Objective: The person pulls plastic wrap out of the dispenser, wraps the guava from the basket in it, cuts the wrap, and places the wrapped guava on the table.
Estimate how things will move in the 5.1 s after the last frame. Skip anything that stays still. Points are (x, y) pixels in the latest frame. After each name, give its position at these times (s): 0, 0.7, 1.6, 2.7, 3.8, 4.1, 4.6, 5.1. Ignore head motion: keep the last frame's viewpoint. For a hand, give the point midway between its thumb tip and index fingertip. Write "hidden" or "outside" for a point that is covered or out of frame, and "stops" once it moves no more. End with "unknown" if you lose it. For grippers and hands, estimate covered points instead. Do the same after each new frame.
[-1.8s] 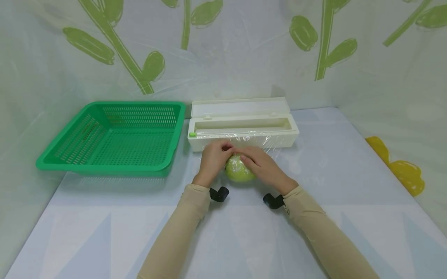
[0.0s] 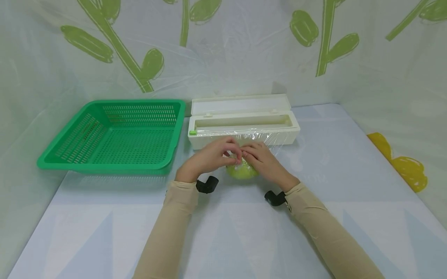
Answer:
left hand: (238, 162) (236, 162) (240, 154) (241, 161) (240, 154) (237, 150) (233, 149) (231, 151)
right hand: (238, 154) (240, 153) (238, 170) (238, 168) (247, 163) (240, 161) (239, 165) (239, 166)

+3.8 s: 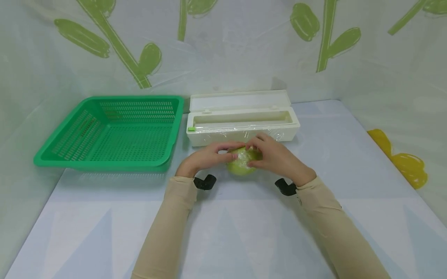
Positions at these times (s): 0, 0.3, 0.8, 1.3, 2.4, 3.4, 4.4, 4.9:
left hand: (240, 151) (236, 147) (233, 146) (230, 148) (225, 151) (226, 146) (223, 152) (220, 140)
right hand: (246, 160) (240, 158) (239, 161) (239, 163) (238, 165) (237, 157) stops

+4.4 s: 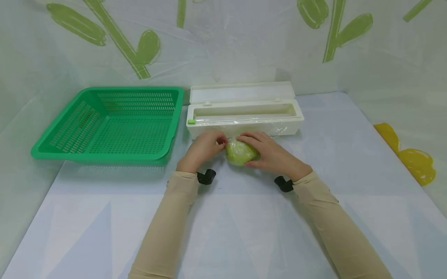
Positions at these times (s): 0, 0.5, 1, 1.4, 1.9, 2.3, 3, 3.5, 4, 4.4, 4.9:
left hand: (224, 146) (221, 134) (210, 116) (206, 115) (195, 114) (194, 115) (193, 120) (194, 121) (196, 120) stops

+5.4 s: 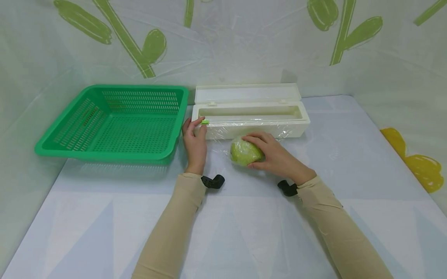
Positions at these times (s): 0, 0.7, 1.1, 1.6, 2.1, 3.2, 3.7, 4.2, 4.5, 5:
small green slide cutter: (205, 122) (209, 122) (212, 122) (217, 122) (216, 122) (219, 122) (221, 122) (223, 122) (224, 121) (227, 121)
left hand: (203, 121) (204, 121) (206, 122) (208, 122) (206, 123) (213, 122) (213, 122) (214, 122) (215, 123) (218, 123)

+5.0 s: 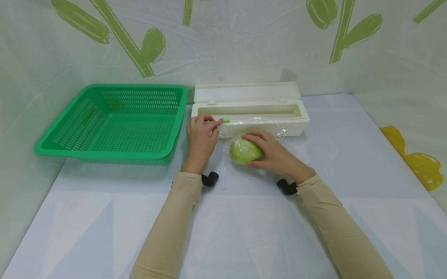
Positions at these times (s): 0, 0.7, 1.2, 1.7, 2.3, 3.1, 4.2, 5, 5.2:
small green slide cutter: (226, 120) (228, 121) (231, 121) (233, 120) (236, 120) (238, 120) (242, 120) stops
left hand: (217, 122) (220, 123) (224, 123) (226, 124) (229, 125) (233, 123) (237, 124) (239, 124) (235, 122)

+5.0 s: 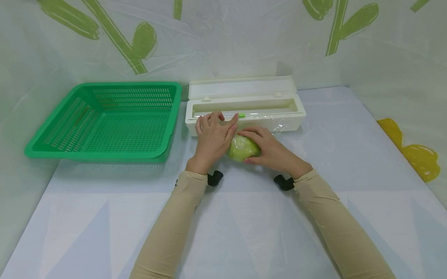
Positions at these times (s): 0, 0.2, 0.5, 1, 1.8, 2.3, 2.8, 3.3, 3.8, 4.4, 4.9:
clear plastic wrap: (246, 126) (245, 125) (246, 126) (253, 125) (255, 123) (256, 124) (252, 128) (253, 128) (246, 131) stops
left hand: (235, 120) (232, 118) (224, 117) (244, 132) (245, 137) (242, 141) (239, 142) stops
right hand: (240, 148) (240, 148) (240, 148) (242, 145) (243, 141) (246, 136) (260, 114) (255, 110) (241, 118) stops

